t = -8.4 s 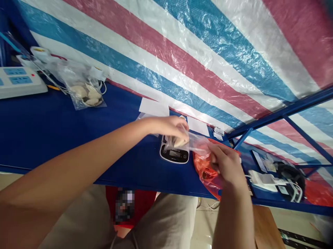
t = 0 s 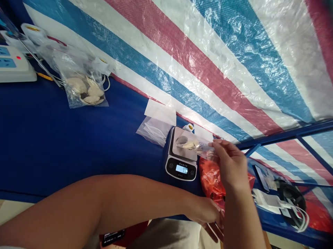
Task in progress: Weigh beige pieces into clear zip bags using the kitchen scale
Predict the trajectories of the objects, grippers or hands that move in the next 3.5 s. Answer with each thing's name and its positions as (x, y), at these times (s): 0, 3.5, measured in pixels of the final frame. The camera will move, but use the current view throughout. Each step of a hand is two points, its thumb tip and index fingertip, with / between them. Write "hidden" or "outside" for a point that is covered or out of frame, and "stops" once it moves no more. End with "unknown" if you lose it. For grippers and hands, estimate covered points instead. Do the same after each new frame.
left hand: (222, 233)/(228, 230) (228, 202)/(228, 208)
right hand: (214, 142)/(214, 142) (202, 151)/(206, 151)

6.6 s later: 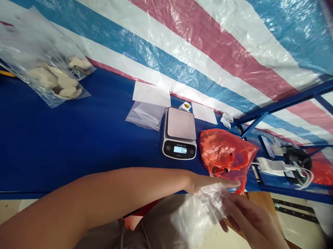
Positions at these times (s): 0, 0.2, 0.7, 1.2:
clear zip bag: (200, 210) (199, 190) (207, 203) (200, 203)
left hand: (242, 183)/(239, 218) (234, 167)/(242, 208) (253, 208)/(248, 216) (250, 202)/(243, 211)
right hand: (226, 199)/(218, 201) (221, 182)/(215, 184) (230, 196)/(220, 191) (221, 196)/(222, 187)

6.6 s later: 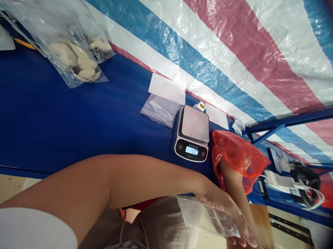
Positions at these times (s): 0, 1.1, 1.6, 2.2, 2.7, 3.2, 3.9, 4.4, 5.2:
clear zip bag: (206, 216) (209, 213) (212, 214) (208, 217) (208, 215) (211, 211) (214, 206) (220, 214) (216, 210)
handful of beige pieces: hidden (258, 203) (249, 210) (249, 208) (252, 217) (266, 232) (258, 226) (270, 238) (263, 213)
left hand: (244, 246)/(251, 247) (235, 243)/(245, 215) (244, 247)/(248, 222) (241, 239)/(245, 224) (236, 236)/(245, 225) (237, 237)/(246, 223) (236, 209)/(250, 208) (253, 234)/(253, 224) (240, 234)/(253, 222)

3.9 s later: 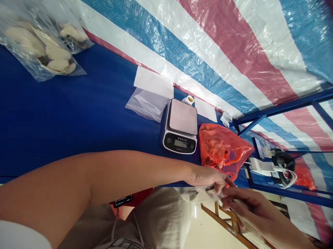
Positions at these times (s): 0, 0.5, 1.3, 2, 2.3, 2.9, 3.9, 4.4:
clear zip bag: (202, 194) (207, 200) (203, 198) stops
handful of beige pieces: (240, 207) (250, 216) (245, 196) (241, 199) (241, 192) (245, 184) (244, 194) (243, 194)
left hand: (221, 195)/(234, 192) (235, 214)/(236, 206) (223, 216)/(236, 204) (233, 219)/(231, 210) (235, 220)/(232, 210) (235, 216)/(234, 208) (228, 216)/(231, 204) (221, 216)/(233, 206)
right hand: (228, 201)/(217, 195) (237, 199)/(226, 195) (237, 175)/(232, 176) (235, 181)/(227, 176) (236, 171)/(229, 173) (232, 180)/(235, 174) (229, 192)/(226, 191) (228, 196)/(221, 189)

